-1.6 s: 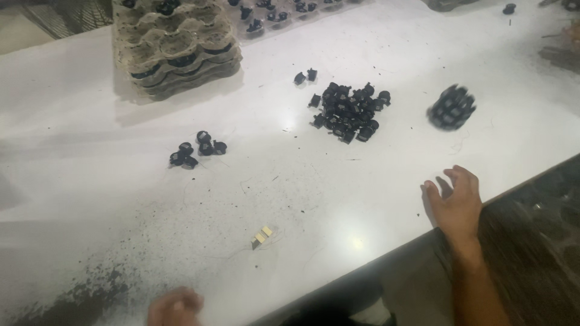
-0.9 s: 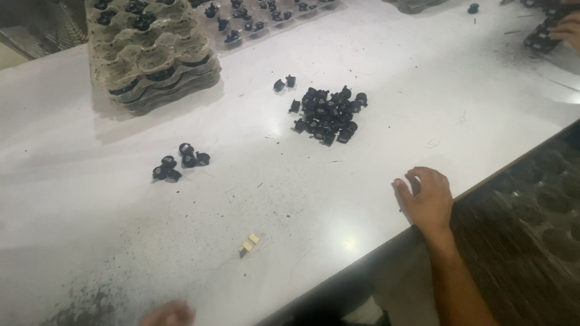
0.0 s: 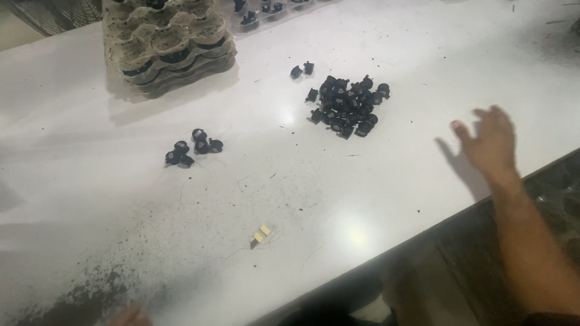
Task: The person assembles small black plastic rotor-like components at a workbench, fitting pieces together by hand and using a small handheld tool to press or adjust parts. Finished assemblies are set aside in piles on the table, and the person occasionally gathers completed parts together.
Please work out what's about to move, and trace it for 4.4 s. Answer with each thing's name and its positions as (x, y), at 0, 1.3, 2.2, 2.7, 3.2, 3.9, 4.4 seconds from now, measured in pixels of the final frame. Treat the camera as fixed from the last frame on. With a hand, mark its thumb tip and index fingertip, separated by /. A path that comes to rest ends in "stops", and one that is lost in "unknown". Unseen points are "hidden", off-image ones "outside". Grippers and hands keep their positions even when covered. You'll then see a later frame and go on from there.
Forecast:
small blade with yellow taped handle: (260, 236) outside hidden hidden (282, 256) (279, 259) (292, 246)
small black plastic rotor part: (215, 146) (215, 146) (215, 146) (213, 142) (221, 185) (235, 254) (237, 253)
left hand: (158, 282)/(154, 276) outside (252, 297)/(246, 285) (241, 160)/(215, 136) (256, 168)/(247, 151) (208, 262)/(202, 258) (251, 250)/(234, 251)
right hand: (446, 122)/(469, 106) (207, 272)/(202, 210) (275, 279)/(262, 263) (285, 270)/(275, 257) (283, 260)/(280, 249) (285, 263)/(279, 249) (294, 253)/(291, 244)

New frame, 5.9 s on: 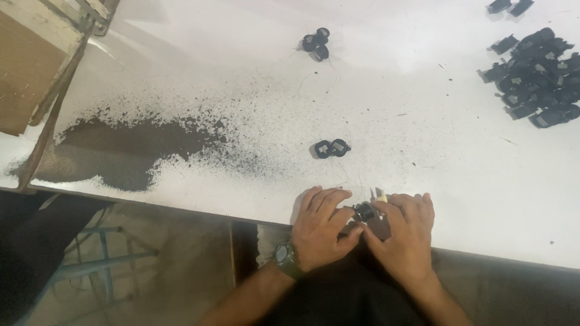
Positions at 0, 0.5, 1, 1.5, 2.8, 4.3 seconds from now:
small blade with yellow taped handle: (381, 197) (373, 234) (373, 236) (369, 236) (369, 232) (369, 201)
left hand: (356, 227)/(350, 212) (356, 222)/(351, 216) (354, 222)/(352, 216) (357, 226)/(358, 218) (348, 219)/(350, 216) (346, 215)/(348, 202)
right hand: (368, 225)/(379, 207) (369, 235)/(378, 225) (366, 233)/(373, 225) (363, 235)/(370, 227) (366, 232)/(368, 225) (360, 227)/(370, 204)

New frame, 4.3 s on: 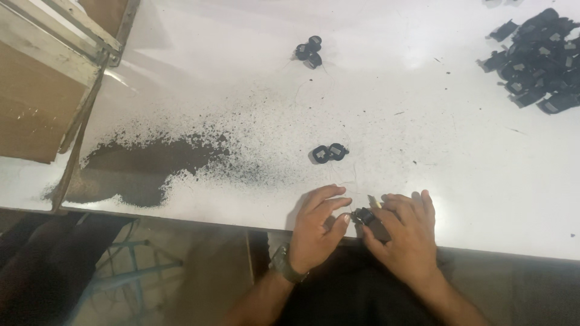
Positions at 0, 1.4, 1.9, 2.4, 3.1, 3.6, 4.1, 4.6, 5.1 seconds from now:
small blade with yellow taped handle: (373, 202) (373, 203) (387, 205) (387, 237) (392, 234) (451, 183) (438, 186) (440, 183) (423, 192)
small black plastic rotor part: (363, 216) (362, 218) (370, 216) (376, 217) (377, 213) hidden hidden hidden hidden
small black plastic rotor part: (321, 154) (321, 154) (321, 154) (321, 154) (321, 154) (321, 154) (321, 154) (323, 159) (365, 215)
left hand: (349, 217)/(351, 205) (349, 218)/(348, 212) (358, 221)/(353, 218) (364, 224)/(360, 222) (359, 224)/(357, 222) (361, 227)/(361, 223) (248, 180)/(234, 162) (331, 167)/(329, 149) (379, 227)/(364, 206)
right hand: (367, 229)/(374, 205) (367, 231)/(372, 209) (379, 225)/(385, 212) (378, 232)/(385, 226) (388, 222)/(392, 218) (452, 192)/(461, 187) (448, 196)/(447, 185) (449, 192)/(448, 184) (432, 208)/(423, 198)

